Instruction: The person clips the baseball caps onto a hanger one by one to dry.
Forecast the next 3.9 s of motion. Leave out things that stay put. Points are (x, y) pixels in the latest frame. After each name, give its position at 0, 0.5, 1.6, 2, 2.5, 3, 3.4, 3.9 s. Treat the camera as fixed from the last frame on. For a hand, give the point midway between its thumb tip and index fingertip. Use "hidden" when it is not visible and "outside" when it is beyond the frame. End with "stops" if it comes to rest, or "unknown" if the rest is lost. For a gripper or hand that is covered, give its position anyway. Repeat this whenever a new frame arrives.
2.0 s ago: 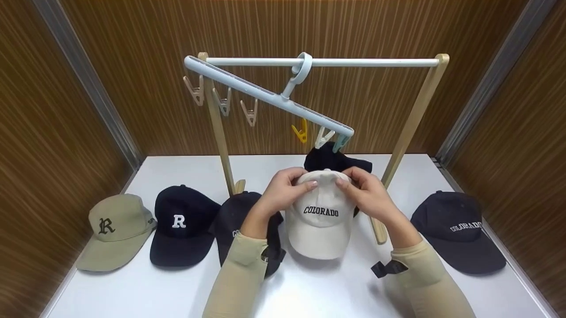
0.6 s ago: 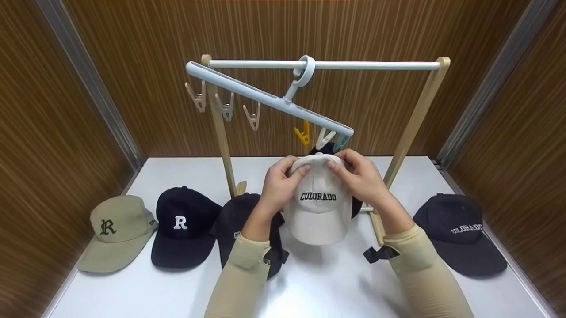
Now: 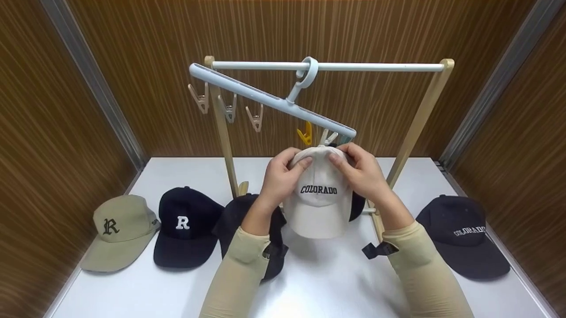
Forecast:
right hand: (337, 155) (340, 147) (335, 138) (330, 138) stops

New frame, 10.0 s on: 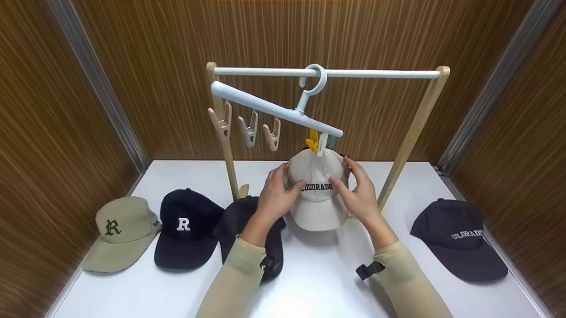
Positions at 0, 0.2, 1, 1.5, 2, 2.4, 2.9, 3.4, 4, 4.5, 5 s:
left hand: (300, 170) (299, 170) (300, 175) (303, 183) (311, 200) (319, 208) (325, 214) (337, 217) (355, 217) (372, 223) (385, 229)
right hand: (342, 165) (344, 165) (346, 169) (349, 174) (357, 181) (364, 188) (370, 196) (379, 203) (401, 201) (427, 195) (442, 199)

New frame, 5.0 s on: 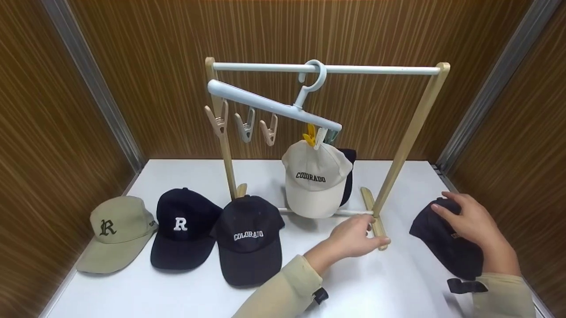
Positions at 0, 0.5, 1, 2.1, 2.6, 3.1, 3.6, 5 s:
dark gray COLORADO baseball cap: (451, 240) (451, 240) (455, 238) (456, 239) (452, 239) (443, 243) (437, 247) (430, 249)
left hand: (385, 227) (391, 229) (397, 231) (403, 232) (402, 232) (402, 234) (402, 234) (398, 233)
right hand: (442, 198) (449, 202) (458, 200) (469, 206) (468, 207) (461, 209) (447, 211) (430, 211)

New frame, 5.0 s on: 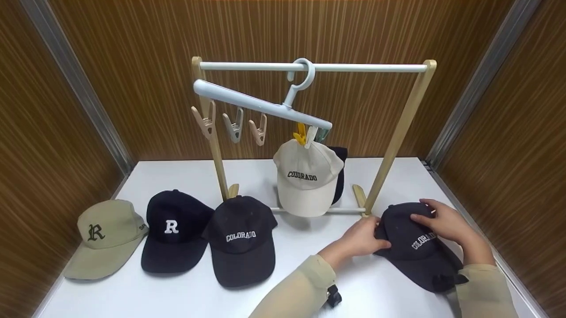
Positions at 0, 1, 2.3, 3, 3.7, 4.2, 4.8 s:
dark gray COLORADO baseball cap: (418, 246) (412, 246) (388, 247) (376, 248) (375, 250) (373, 251) (367, 252)
left hand: (389, 229) (382, 227) (363, 225) (352, 223) (358, 216) (355, 224) (352, 221)
right hand: (420, 207) (414, 207) (400, 211) (393, 212) (390, 214) (388, 214) (384, 213)

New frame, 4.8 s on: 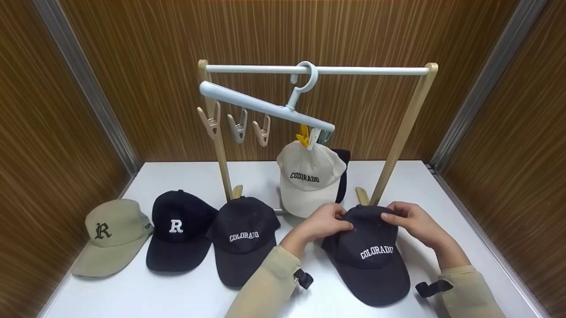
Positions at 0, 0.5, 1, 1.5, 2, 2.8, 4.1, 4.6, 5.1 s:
dark gray COLORADO baseball cap: (370, 254) (363, 252) (355, 249) (346, 244) (332, 237) (320, 224) (308, 208) (306, 204) (304, 198)
left hand: (355, 223) (350, 221) (345, 217) (340, 211) (328, 203) (316, 192) (302, 176) (298, 170) (295, 165)
right hand: (387, 215) (383, 215) (379, 213) (372, 209) (361, 206) (348, 196) (332, 181) (329, 175) (327, 170)

